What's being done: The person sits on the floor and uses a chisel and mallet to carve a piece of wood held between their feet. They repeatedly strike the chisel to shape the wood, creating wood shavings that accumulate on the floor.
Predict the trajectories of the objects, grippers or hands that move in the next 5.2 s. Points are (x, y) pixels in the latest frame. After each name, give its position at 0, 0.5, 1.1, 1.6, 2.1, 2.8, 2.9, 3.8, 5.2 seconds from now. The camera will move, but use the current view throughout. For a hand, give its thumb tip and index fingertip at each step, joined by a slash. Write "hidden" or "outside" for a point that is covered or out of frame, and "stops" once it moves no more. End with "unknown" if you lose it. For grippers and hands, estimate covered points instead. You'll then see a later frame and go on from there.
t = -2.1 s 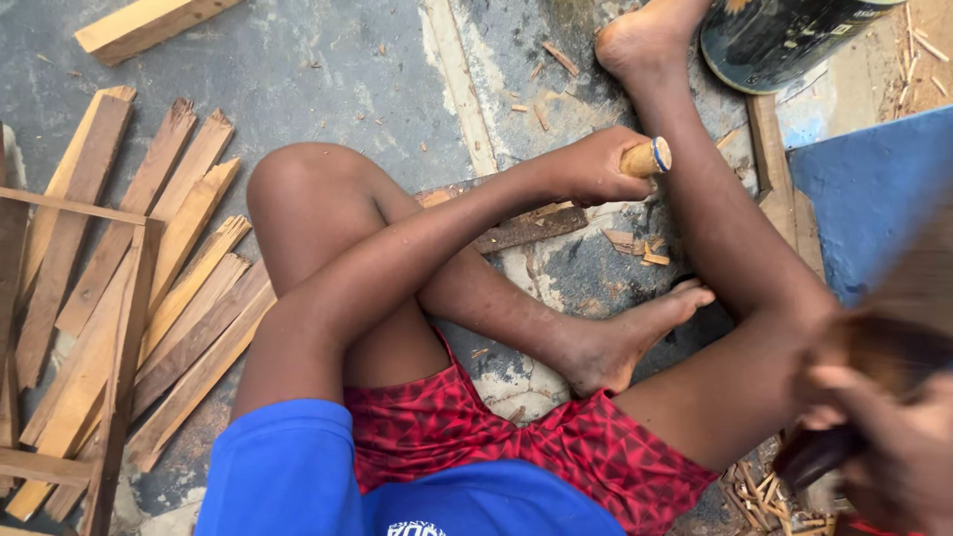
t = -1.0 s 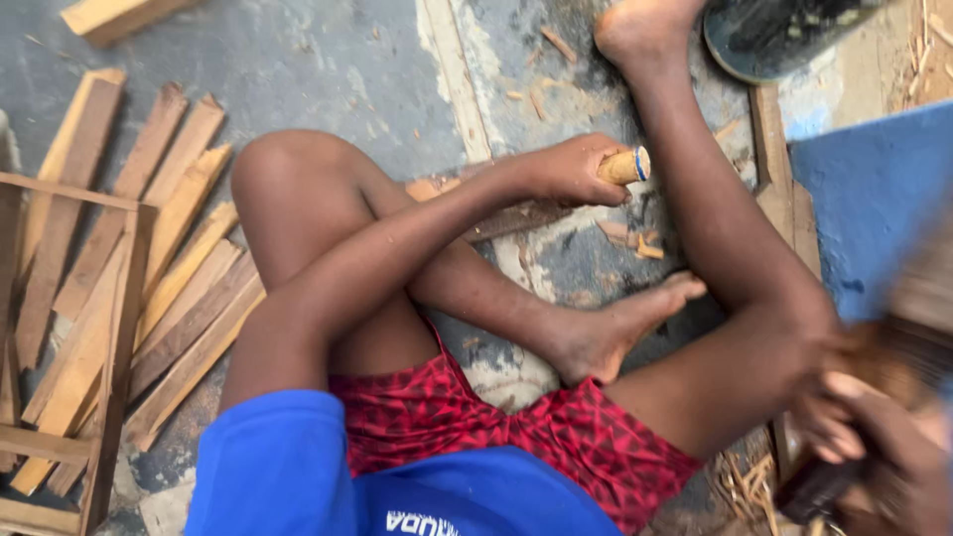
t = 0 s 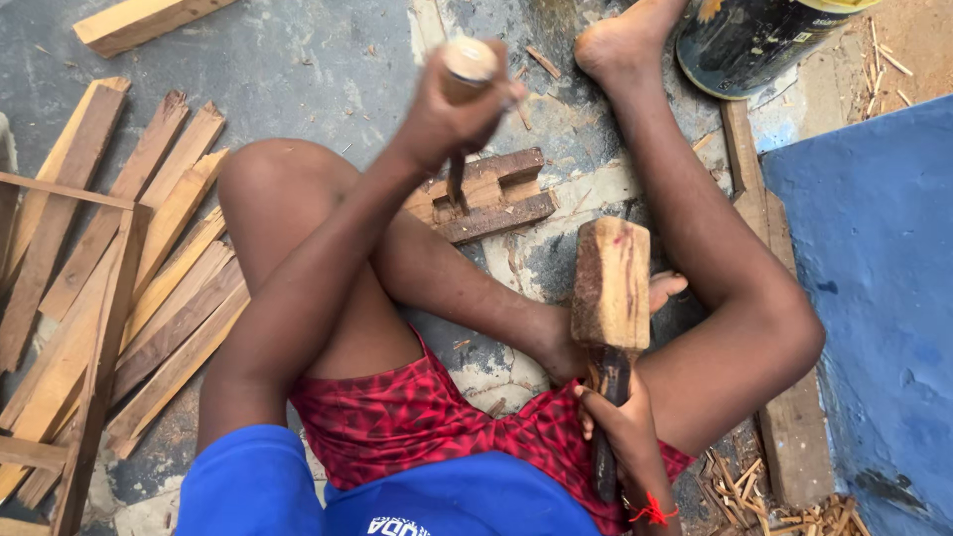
wooden-handled chisel: (462, 104) (528, 127) (536, 128) (558, 137) (572, 140) (568, 139) (572, 140) (559, 143) (560, 112)
wooden mallet with dark handle: (612, 320) (583, 316) (642, 328) (864, 483) (761, 250) (879, 308) (903, 461) (609, 232) (706, 268)
left hand: (518, 93)/(503, 99) (572, 146)/(563, 125) (576, 153)/(548, 145) (592, 164)/(574, 153) (590, 171)/(587, 157) (586, 167)/(586, 152) (586, 170)/(586, 157) (576, 161)/(578, 145) (571, 142)/(567, 132)
right hand: (580, 392)/(593, 380) (557, 389)/(577, 361) (571, 412)/(593, 384) (842, 467)/(861, 462) (670, 357)/(697, 361) (743, 353)/(738, 323) (803, 333)/(798, 300) (588, 334)/(565, 308) (662, 370)/(664, 357)

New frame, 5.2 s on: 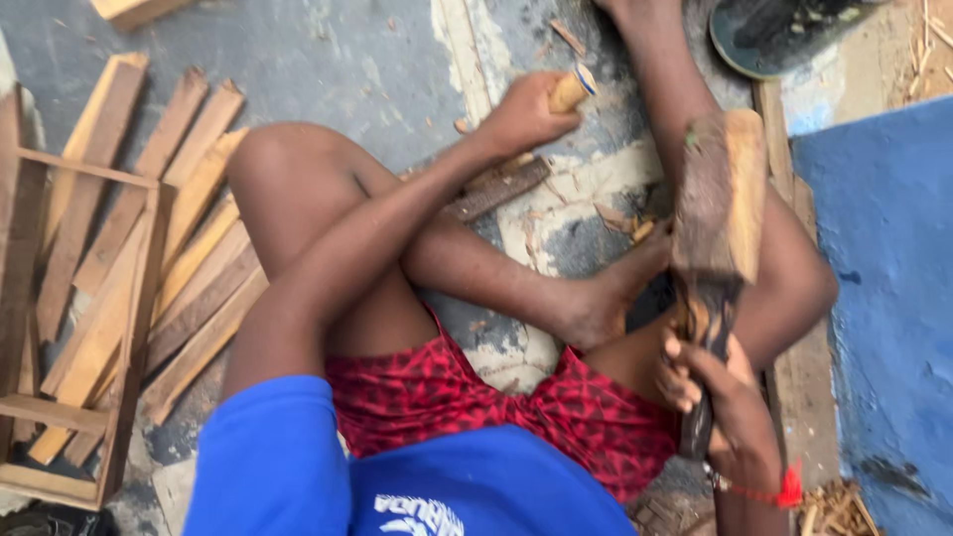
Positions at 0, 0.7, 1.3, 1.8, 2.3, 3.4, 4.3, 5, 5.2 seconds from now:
wooden-handled chisel: (564, 95) (576, 85) (586, 67) (581, 52) (593, 67) (529, 134) (438, 144) (482, 153) (492, 148)
wooden mallet with dark handle: (715, 246) (692, 356) (699, 331) (705, 313) (690, 120) (681, 267) (658, 264) (641, 259) (634, 254)
left hand: (576, 125)/(572, 115) (599, 104)/(592, 94) (615, 87)/(605, 78) (603, 76)/(592, 75) (603, 96)/(595, 95) (557, 137)/(538, 128) (488, 125)/(455, 148) (537, 142)/(504, 156) (546, 137)/(507, 149)
right hand: (671, 348)/(674, 335) (632, 440)/(669, 404) (651, 418)/(690, 396) (662, 415)/(688, 382) (680, 221)/(686, 225) (649, 369)/(659, 353) (631, 352)/(640, 343) (611, 352)/(625, 332) (605, 349)/(621, 324)

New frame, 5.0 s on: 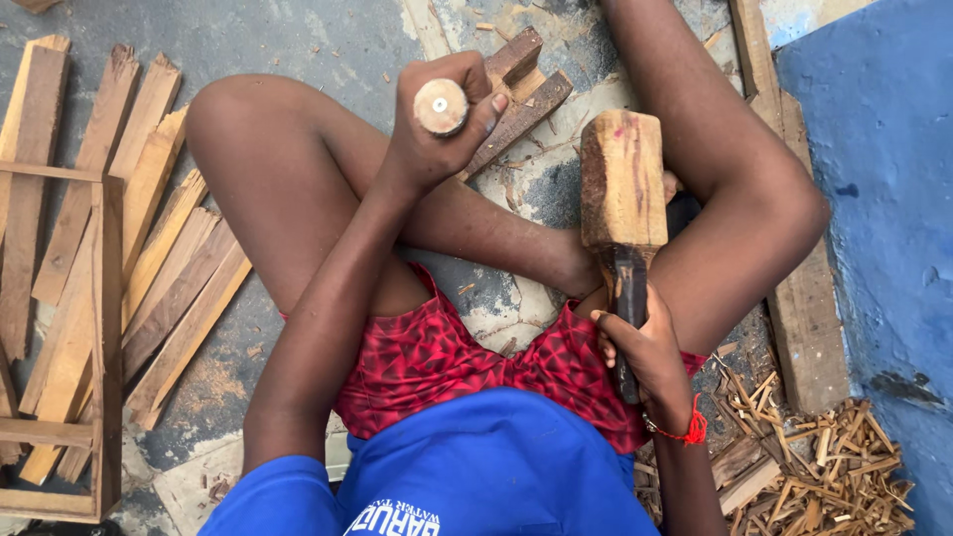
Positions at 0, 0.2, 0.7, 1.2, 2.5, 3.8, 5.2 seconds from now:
wooden-handled chisel: (442, 113) (454, 106) (454, 107) (448, 97) outside outside outside
wooden mallet with dark handle: (624, 216) (617, 211) outside (681, 171) (644, 186) (808, 13) (720, 209)
left hand: (502, 96)/(468, 114) (512, 89)/(471, 107) (498, 106)/(481, 109) (489, 113)/(481, 100) outside (599, 6)/outside outside
right hand: (596, 315)/(609, 293) (589, 312)/(606, 284) (952, 262)/(945, 305) (612, 372)/(630, 341) (600, 284)/(616, 281) (756, 85)/(782, 67) (669, 280)/(685, 270)

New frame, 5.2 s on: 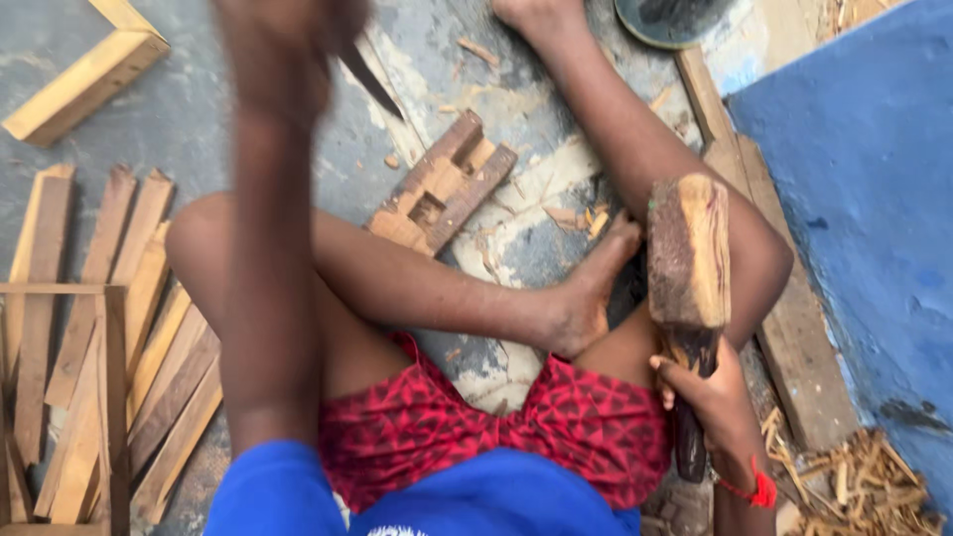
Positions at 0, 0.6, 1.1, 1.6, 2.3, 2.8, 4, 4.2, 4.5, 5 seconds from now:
wooden-handled chisel: (351, 60) (461, 99) (409, 158) (406, 160) (407, 165) (429, 157) (354, 101) (405, 96) (427, 105) (455, 112)
wooden mallet with dark handle: (689, 287) (616, 273) (620, 270) (632, 270) (540, 258) outside (555, 273) (554, 270) (557, 269) (568, 260)
left hand: (487, 61)/(474, 78) (506, 101)/(482, 115) (459, 144)/(430, 165) (449, 146)/(422, 168) (448, 158)/(436, 152) (460, 161)/(446, 159) (399, 64)/(382, 96) (456, 75)/(440, 104) (473, 91)/(444, 118) (504, 105)/(483, 108)
right hand: (652, 360)/(667, 348) (602, 344)/(631, 291) (604, 343)/(631, 308) (598, 356)/(618, 312) (544, 357)/(557, 344) (533, 335)/(550, 322) (563, 365)/(585, 340) (564, 365)/(585, 339) (563, 362)/(584, 339) (562, 367)/(579, 346)

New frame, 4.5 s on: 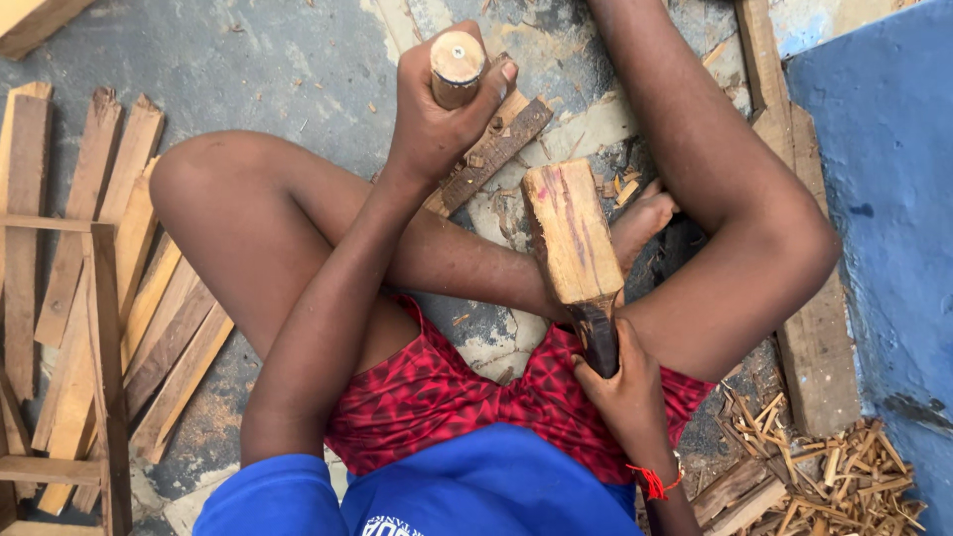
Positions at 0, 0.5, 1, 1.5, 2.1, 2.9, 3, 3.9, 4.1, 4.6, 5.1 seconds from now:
wooden-handled chisel: (456, 79) (487, 88) (513, 84) (520, 68) (514, 82) (520, 67) (517, 62) (503, 61) (510, 48) (518, 60) (508, 49)
wooden mallet with dark handle: (576, 259) (589, 250) (878, 319) (853, 140) (703, 186) outside outside (668, 190) outside (744, 162) (592, 166)
left hand: (510, 66)/(473, 95) (543, 85)/(518, 86) (559, 91)/(543, 74) (553, 79)/(544, 57) (543, 94)/(531, 80) (550, 80)/(530, 78) (550, 77)/(530, 72) (529, 81)/(516, 66) (533, 68)/(517, 67) (544, 77)/(529, 69) (532, 74)/(526, 50)
right hand: (575, 356)/(598, 333) (573, 360)/(592, 340) (796, 312)/(852, 280) (748, 275)/(762, 232) (662, 305)/(666, 269) (831, 105)/(851, 91) (720, 149)/(732, 133) (652, 336)/(646, 280) (881, 321)/(884, 351) (688, 343)/(720, 292) (623, 349)/(613, 314)

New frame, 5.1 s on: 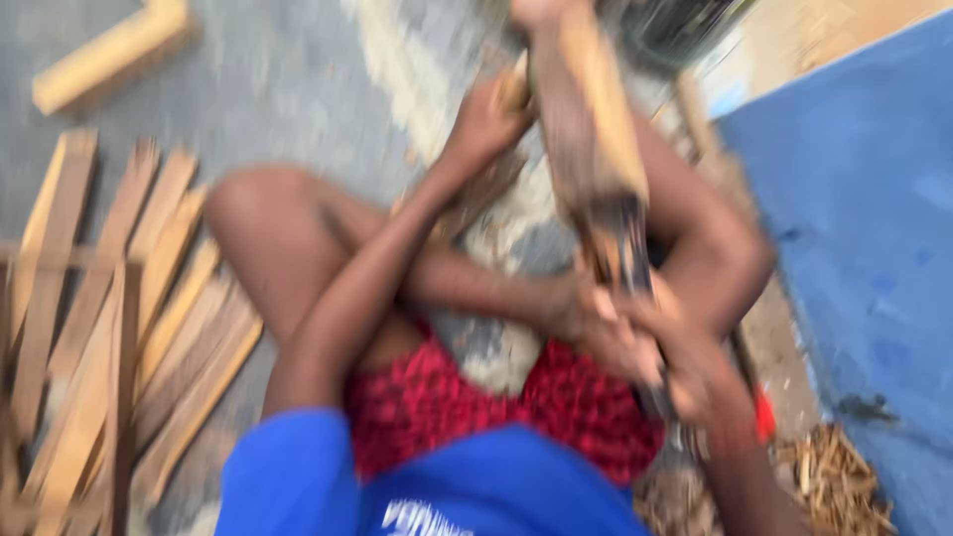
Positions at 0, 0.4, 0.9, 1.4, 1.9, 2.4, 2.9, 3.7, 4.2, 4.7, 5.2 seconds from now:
wooden-handled chisel: (515, 89) (518, 92) (518, 101) (521, 111) (521, 127) (531, 123) (532, 123) (493, 144) (411, 207) (481, 134) (345, 148)
wooden mallet with dark handle: (596, 164) (901, 225) (913, 199) (631, 146) (600, 149) (851, 143) (929, 277) (650, 276) (604, 272) (608, 261) (598, 246)
left hand: (535, 109)/(530, 91) (534, 106)/(525, 102) (532, 120)/(524, 114) (540, 129)/(532, 113) (538, 125)/(539, 129) (545, 145)/(535, 136) (544, 147)/(536, 137) (525, 154)/(511, 152) (450, 190)/(432, 203) (524, 126)/(500, 135) (361, 109)/(353, 108)
right hand: (630, 310)/(618, 286) (935, 161)/(904, 186) (858, 260)/(824, 224) (659, 304)/(649, 269) (615, 289)/(614, 282) (743, 191)/(747, 223) outside/(919, 276) (624, 383)/(629, 365) (584, 366)/(594, 354) (587, 354)/(594, 339) (582, 335)/(592, 323)

